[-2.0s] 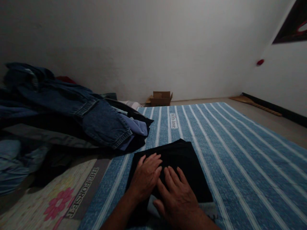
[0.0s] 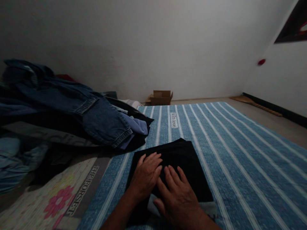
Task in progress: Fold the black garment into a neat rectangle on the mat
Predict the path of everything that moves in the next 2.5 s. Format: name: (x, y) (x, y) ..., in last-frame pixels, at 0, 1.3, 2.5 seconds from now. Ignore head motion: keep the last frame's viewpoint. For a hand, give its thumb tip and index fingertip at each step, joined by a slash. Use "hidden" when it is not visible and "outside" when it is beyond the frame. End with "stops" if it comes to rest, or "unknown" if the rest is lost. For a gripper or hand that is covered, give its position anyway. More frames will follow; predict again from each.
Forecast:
left hand: (159, 167)/(164, 162) (159, 168)/(164, 162) (152, 178)/(156, 164)

